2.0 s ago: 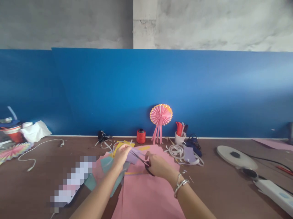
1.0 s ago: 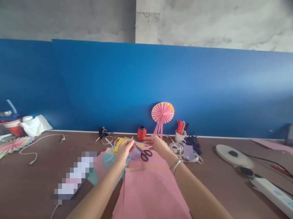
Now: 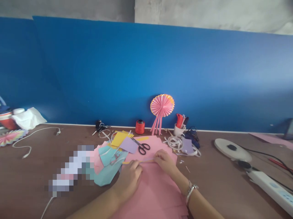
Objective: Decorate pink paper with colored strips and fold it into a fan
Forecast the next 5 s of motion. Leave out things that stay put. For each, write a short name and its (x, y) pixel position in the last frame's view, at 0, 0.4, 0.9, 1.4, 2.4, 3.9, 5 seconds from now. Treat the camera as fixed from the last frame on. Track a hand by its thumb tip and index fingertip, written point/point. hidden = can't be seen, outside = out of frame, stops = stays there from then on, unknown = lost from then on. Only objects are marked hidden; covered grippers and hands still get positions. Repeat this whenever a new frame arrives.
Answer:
left hand: (140, 171)/(143, 176) (139, 170)/(141, 174) (139, 170)/(140, 173) (139, 172)/(144, 162) (139, 172)/(144, 162) (140, 171)/(145, 166) (138, 172)/(144, 167)
right hand: (156, 158)/(158, 162) (156, 158)/(158, 162) (157, 158)/(158, 162) (157, 159)/(159, 162) (157, 158)/(160, 162) (161, 160)/(162, 164) (153, 159)/(159, 151)

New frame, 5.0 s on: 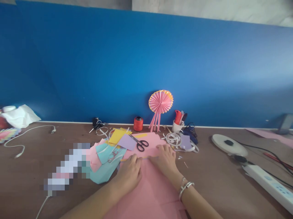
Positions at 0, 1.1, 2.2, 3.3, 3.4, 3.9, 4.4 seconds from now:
black-handled scissors: (139, 143) (138, 142) (161, 146) (163, 147) (162, 148) (157, 150) (157, 151)
purple paper square: (127, 142) (127, 142) (130, 138) (147, 140) (142, 135) stops
thin purple paper strip: (144, 158) (138, 161) stops
left hand: (137, 169)/(142, 164) (123, 150)/(125, 146) (130, 144)/(131, 145) (146, 142)/(145, 140) (141, 137)/(140, 136) stops
right hand: (152, 156)/(157, 148) (141, 146)/(141, 147) (158, 147)/(160, 142) (157, 147)/(161, 142) (157, 147)/(158, 144) (153, 151)/(151, 149) (152, 152)/(151, 149)

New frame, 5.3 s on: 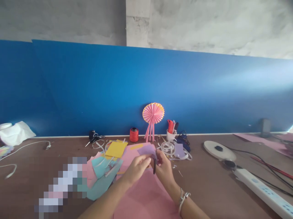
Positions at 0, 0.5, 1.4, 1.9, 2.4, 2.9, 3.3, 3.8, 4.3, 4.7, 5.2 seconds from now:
black-handled scissors: (155, 163) (160, 157) (151, 161) (151, 160) (151, 160) (151, 160) (151, 160) (151, 160) (152, 161) (166, 160) (158, 168)
purple paper square: (147, 150) (148, 154) (137, 142) (138, 143) (138, 143) (137, 143) (138, 142) (137, 142) (137, 143) (134, 144) (138, 148)
left hand: (152, 159)/(156, 162) (146, 156)/(142, 159) (133, 144)/(133, 147) (133, 145)/(134, 147) (133, 145)/(133, 147) (134, 145)/(133, 148) (133, 145)/(133, 148) (133, 145)/(134, 148) (132, 145)/(132, 148) (129, 146)/(129, 144) (133, 149)/(134, 146)
right hand: (151, 159)/(152, 154) (154, 156)/(156, 153) (145, 162)/(145, 162) (145, 162)/(146, 162) (145, 161)/(146, 162) (146, 161)/(146, 163) (146, 162)/(147, 163) (146, 162)/(147, 164) (145, 164)/(147, 164) (163, 164)/(161, 165) (160, 177)/(157, 175)

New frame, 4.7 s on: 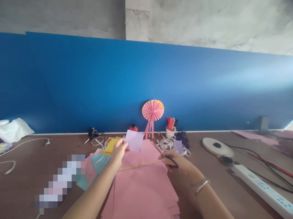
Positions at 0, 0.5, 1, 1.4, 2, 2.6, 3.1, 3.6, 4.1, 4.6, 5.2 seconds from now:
black-handled scissors: (165, 156) (157, 163) (157, 164) (157, 164) (157, 164) (165, 153) (164, 158) stops
purple paper square: (134, 141) (137, 144) (138, 146) (138, 147) (138, 147) (130, 147) (125, 148) stops
thin purple paper strip: hidden hidden hidden hidden hidden hidden hidden hidden (146, 153) (148, 153) (152, 159)
left hand: (129, 143)/(129, 141) (132, 146)/(133, 142) (133, 147)/(135, 145) (133, 148)/(135, 145) (133, 148)/(135, 146) (125, 151)/(130, 141) (153, 191)/(157, 185) unknown
right hand: (162, 160)/(160, 161) (159, 173)/(156, 171) (159, 175)/(156, 173) (159, 175)/(157, 174) (160, 175)/(159, 175) (166, 158)/(166, 156) (165, 156)/(163, 155) (147, 153)/(145, 153) (149, 154)/(147, 156) (150, 153)/(149, 156) (156, 158)/(158, 162)

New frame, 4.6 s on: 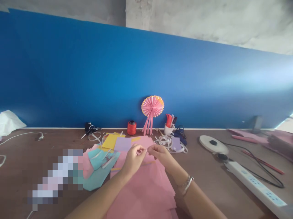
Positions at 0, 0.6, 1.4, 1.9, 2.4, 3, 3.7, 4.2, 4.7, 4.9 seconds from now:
thin purple paper strip: (147, 150) (150, 155) (152, 163) (152, 163) (152, 163) (153, 163) (152, 162) (150, 158) (147, 154) (144, 152)
left hand: (145, 150)/(146, 153) (146, 156)/(147, 159) (146, 167)/(150, 169) (145, 168)/(150, 168) (145, 167)/(150, 168) (146, 170)/(150, 170) (145, 169)/(151, 160) (147, 158)/(150, 159) (147, 154)/(148, 158) (144, 150)/(144, 154)
right hand: (148, 149)/(148, 152) (155, 155)/(156, 159) (158, 162)/(162, 164) (158, 162)/(161, 165) (158, 162)/(160, 166) (158, 163)/(159, 165) (157, 162)/(161, 166) (152, 157)/(152, 158) (160, 152)/(158, 154) (167, 156)/(167, 155)

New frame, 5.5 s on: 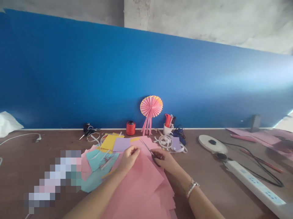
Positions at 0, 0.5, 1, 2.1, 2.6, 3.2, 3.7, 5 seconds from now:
black-handled scissors: (152, 153) (148, 156) (147, 155) (148, 155) (158, 152) stops
pink sheet with yellow border: (137, 181) (137, 181) (137, 182) (137, 181) (135, 173) (144, 160) (137, 181) (140, 181)
thin purple paper strip: (140, 150) (138, 151) hidden hidden hidden (126, 152) (158, 204) (158, 204)
left hand: (140, 149)/(140, 152) (139, 151)/(140, 153) (141, 151)/(141, 152) (141, 150)/(140, 152) (134, 143)/(133, 143) (125, 143)/(125, 141) (134, 148)/(138, 147) (134, 182)/(137, 169)
right hand: (154, 159)/(150, 152) (153, 163)/(147, 157) (153, 163)/(146, 156) (152, 161)/(147, 156) (161, 156)/(159, 153) (156, 157)/(155, 157) (151, 165)/(140, 161) (160, 155)/(156, 154)

